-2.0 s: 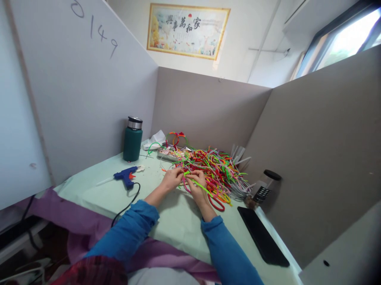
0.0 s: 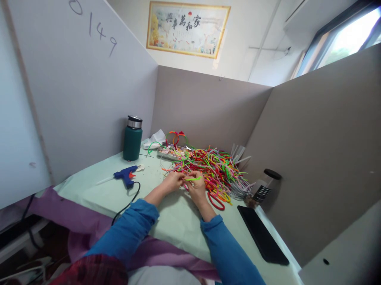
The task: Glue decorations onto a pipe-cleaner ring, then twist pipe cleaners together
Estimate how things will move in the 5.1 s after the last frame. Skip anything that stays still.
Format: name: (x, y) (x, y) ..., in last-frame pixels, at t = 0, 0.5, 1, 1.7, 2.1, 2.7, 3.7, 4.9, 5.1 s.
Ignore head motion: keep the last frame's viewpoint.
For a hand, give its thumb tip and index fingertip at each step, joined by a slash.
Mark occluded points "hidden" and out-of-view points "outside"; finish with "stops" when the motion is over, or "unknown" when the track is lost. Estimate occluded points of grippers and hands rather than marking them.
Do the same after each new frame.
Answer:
left hand: (183, 181)/(186, 183) (184, 173)/(184, 175) (186, 174)/(185, 175) (185, 178)/(187, 179) (184, 183)/(189, 177) (183, 177)/(184, 179) (185, 171)/(183, 174) (183, 178)/(186, 181) (183, 175)/(183, 180)
right hand: (186, 179)/(184, 179) (189, 176)/(187, 177) (190, 175)/(189, 177) (192, 176)/(192, 177) (189, 178)/(190, 180) (187, 178)/(186, 178) (193, 174)/(192, 175) (187, 178)/(185, 178) (187, 178)/(186, 178)

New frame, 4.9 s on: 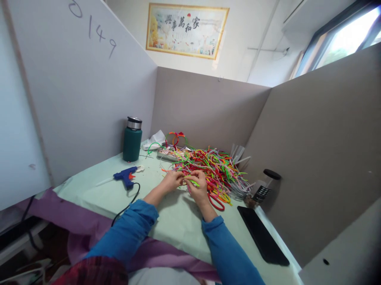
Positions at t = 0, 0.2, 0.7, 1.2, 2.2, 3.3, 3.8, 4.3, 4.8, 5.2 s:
lime-green pipe cleaner: (189, 180) (187, 176) (188, 173) (188, 170) (188, 181) (186, 172) (189, 172) (190, 176) (188, 179) (188, 179)
left hand: (183, 179)/(185, 182) (183, 175)/(183, 181) (185, 173)/(184, 175) (184, 172)/(184, 174) (183, 182)/(184, 185) (182, 171)/(183, 174) (186, 172)/(185, 173) (186, 176)/(187, 177) (184, 179)/(185, 180) (186, 181)/(185, 183)
right hand: (186, 179)/(185, 178) (187, 178)/(186, 178) (188, 178)/(188, 179) (194, 175)/(194, 181) (193, 175)/(192, 178) (189, 177)/(188, 177) (189, 177)/(188, 179) (196, 174)/(194, 177) (193, 176)/(190, 176) (190, 177)/(187, 177)

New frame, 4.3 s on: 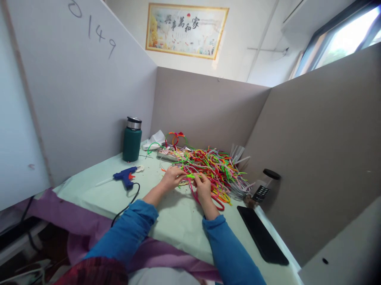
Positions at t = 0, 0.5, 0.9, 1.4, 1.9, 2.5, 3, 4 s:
lime-green pipe cleaner: (190, 176) (188, 179) (188, 179) (184, 177) (186, 170) (186, 168) (188, 173) (190, 174)
right hand: (196, 174)/(193, 177) (192, 176)/(190, 176) (190, 177)/(187, 177) (189, 176)/(187, 175) (189, 176)/(188, 178) (191, 176)/(189, 178) (187, 176)/(186, 182) (190, 175)/(190, 182)

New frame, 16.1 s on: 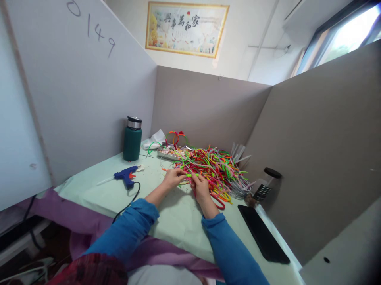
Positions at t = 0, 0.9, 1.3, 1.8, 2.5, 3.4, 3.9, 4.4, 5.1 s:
lime-green pipe cleaner: (189, 175) (189, 175) (189, 176) (189, 176) (190, 175) (181, 160) (183, 161) (181, 159) (178, 156)
left hand: (187, 176)/(187, 176) (186, 176)/(187, 176) (188, 174)/(184, 180) (186, 177)/(186, 179) (187, 176)/(188, 177) (178, 163)/(178, 164) (177, 163)/(179, 161) (175, 160)/(175, 165) (174, 160)/(173, 161)
right hand: (193, 174)/(194, 180) (193, 174)/(194, 180) (192, 174)/(193, 180) (192, 174)/(194, 181) (194, 174)/(195, 180) (190, 182)/(194, 187) (195, 174)/(194, 174) (190, 177)/(189, 176) (204, 173)/(204, 172)

